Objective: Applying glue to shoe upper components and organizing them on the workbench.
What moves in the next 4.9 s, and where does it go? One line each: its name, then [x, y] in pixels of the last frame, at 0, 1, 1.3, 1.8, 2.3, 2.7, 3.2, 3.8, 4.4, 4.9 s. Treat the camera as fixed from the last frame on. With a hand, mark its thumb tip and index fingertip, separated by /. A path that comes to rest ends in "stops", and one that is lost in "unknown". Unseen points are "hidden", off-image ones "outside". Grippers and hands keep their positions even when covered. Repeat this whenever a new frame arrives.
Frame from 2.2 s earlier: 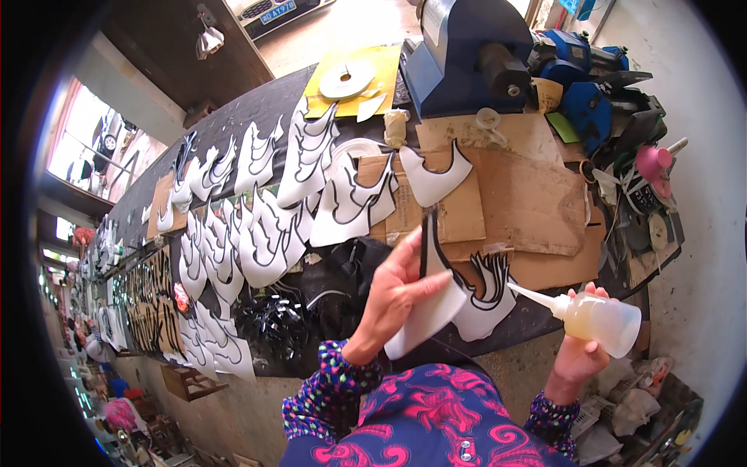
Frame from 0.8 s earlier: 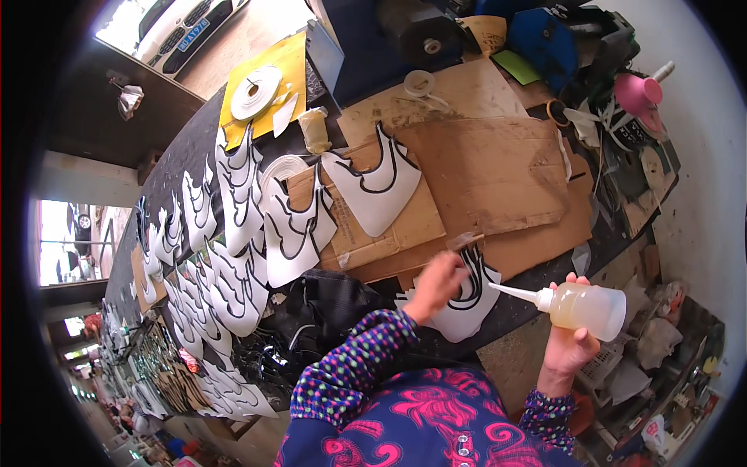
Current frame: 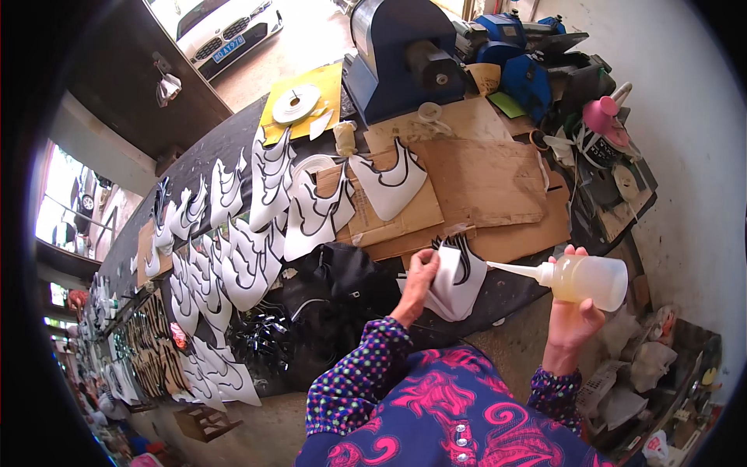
translucent glue squeeze bottle: [586, 281] [565, 334] [567, 327] [562, 330] [549, 333] [551, 332] [544, 337] [562, 330] [556, 327] [551, 323]
white shoe upper with black trim: [449, 286] [422, 378] [417, 377] [411, 373] [407, 371] [404, 371] [407, 371] [405, 370] [403, 366] [404, 363]
left hand: [441, 262]/[427, 249] [426, 377]/[425, 296] [422, 379]/[424, 299] [416, 376]/[422, 297] [413, 374]/[420, 298] [411, 375]/[419, 298] [412, 375]/[417, 298] [411, 372]/[414, 295] [408, 369]/[417, 294] [407, 365]/[418, 292]
right hand: [590, 302]/[592, 250] [571, 357]/[577, 300] [567, 363]/[582, 293] [551, 375]/[581, 287] [536, 379]/[567, 292] [533, 380]/[569, 292] [535, 376]/[561, 295] [548, 370]/[577, 290] [540, 368]/[570, 285] [538, 365]/[565, 280]

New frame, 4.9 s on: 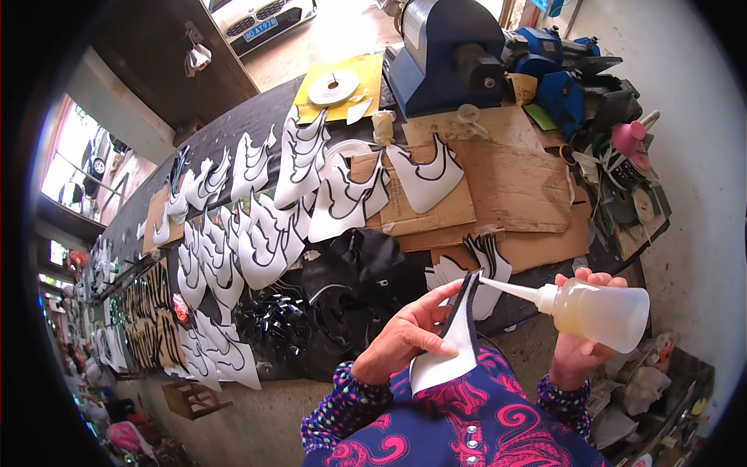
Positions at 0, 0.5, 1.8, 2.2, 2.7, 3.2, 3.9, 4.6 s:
translucent glue squeeze bottle: [596, 314] hidden hidden [581, 257] [591, 268] [605, 288] [602, 309] [578, 348]
white shoe upper with black trim: [452, 350] [450, 344] [424, 200] [415, 200] [428, 208] stops
white shoe upper with black trim: [487, 299] [487, 299] [487, 299] [487, 299] [465, 285] [486, 276] [442, 346] [440, 387]
left hand: [453, 353]/[463, 282] [449, 350]/[461, 280] [451, 195]/[439, 169] [447, 194]/[438, 169] [497, 296]/[495, 273] [483, 275]/[469, 268] [455, 331]/[448, 275] [452, 364]/[463, 307]

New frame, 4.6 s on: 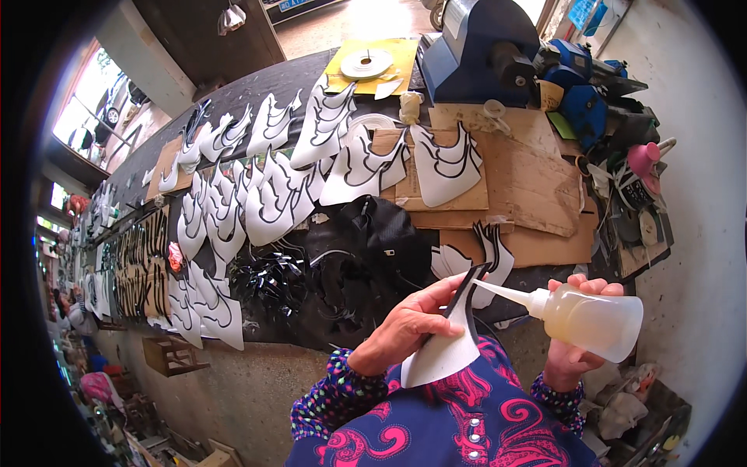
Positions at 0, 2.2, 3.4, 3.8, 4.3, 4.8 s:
translucent glue squeeze bottle: [589, 323] [583, 322] [578, 309] [586, 301] [579, 304] [584, 301]
white shoe upper with black trim: [449, 348] [440, 337] [440, 331] [440, 327] [441, 327] [440, 317]
left hand: [460, 331]/[475, 276] [445, 327]/[467, 276] [444, 324]/[463, 269] [444, 320]/[462, 267] [447, 319]/[464, 267] [444, 311]/[463, 264]
right hand: [581, 354]/[600, 292] [585, 348]/[595, 291] [563, 350]/[591, 276] [572, 332]/[598, 272] [562, 345]/[590, 275] [577, 337]/[598, 269]

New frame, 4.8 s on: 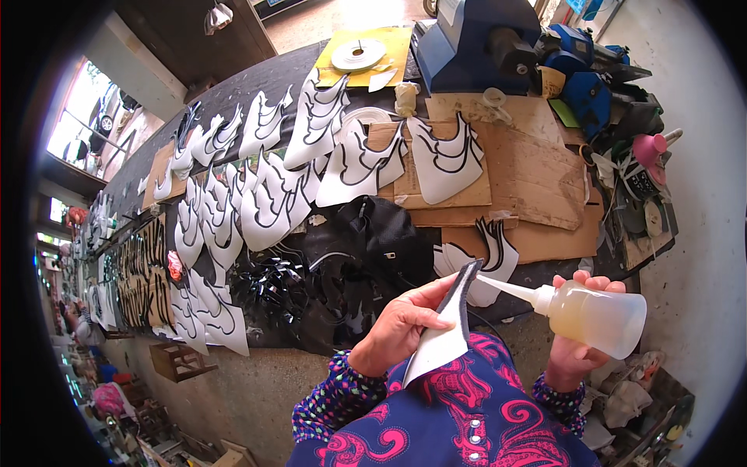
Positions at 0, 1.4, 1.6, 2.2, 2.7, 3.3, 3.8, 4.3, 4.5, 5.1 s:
translucent glue squeeze bottle: [593, 319] [617, 284] [618, 289] [607, 280] [606, 285] [611, 293] [605, 296] [599, 285] [596, 280] [627, 293]
white shoe upper with black trim: [444, 339] [472, 242] [496, 166] [438, 189] [449, 209] stops
white shoe upper with black trim: [484, 293] [484, 293] [484, 293] [484, 293] [469, 274] [481, 285] [466, 283] [466, 284] [470, 283] [485, 264]
left hand: [447, 327]/[466, 274] [471, 224]/[458, 185] [486, 165]/[472, 127] [469, 189]/[458, 175] [501, 277]/[498, 255] [480, 285]/[477, 267] [485, 294]/[481, 270] [481, 286]/[481, 277] [482, 286]/[484, 280] [493, 242]/[495, 241]
right hand: [584, 358]/[609, 284] [616, 296]/[620, 264] [617, 297]/[622, 272] [607, 287]/[610, 267] [606, 295]/[610, 270] [613, 305]/[617, 271] [604, 306]/[608, 270] unknown

